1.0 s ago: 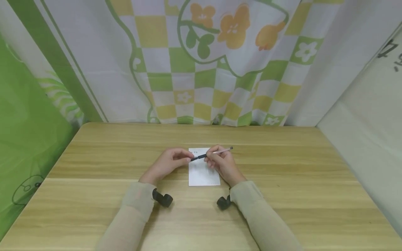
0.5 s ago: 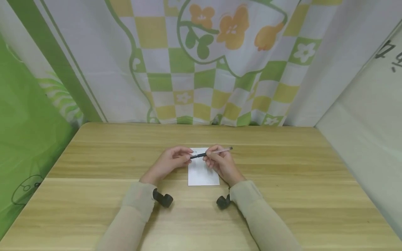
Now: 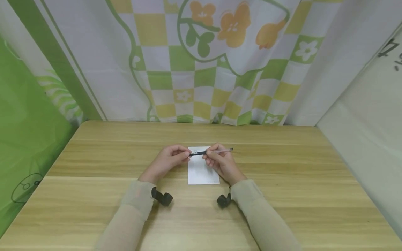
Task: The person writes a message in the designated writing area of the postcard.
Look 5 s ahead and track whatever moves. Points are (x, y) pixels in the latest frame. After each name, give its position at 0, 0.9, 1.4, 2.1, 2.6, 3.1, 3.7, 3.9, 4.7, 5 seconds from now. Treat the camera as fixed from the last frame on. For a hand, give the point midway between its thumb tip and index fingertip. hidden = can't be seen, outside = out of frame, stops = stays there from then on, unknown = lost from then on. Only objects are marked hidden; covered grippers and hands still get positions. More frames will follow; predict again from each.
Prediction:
pen with black cap: (211, 152) (211, 152) (209, 154) (202, 158) (199, 162) (197, 164) (198, 164) (201, 161) (218, 155) (224, 156)
left hand: (193, 154) (194, 153) (191, 148) (187, 144) (187, 142) (187, 142) (191, 142) (191, 141) (183, 141) (180, 141)
right hand: (210, 152) (209, 153) (207, 154) (204, 156) (201, 159) (199, 162) (200, 162) (203, 160) (220, 153) (225, 154)

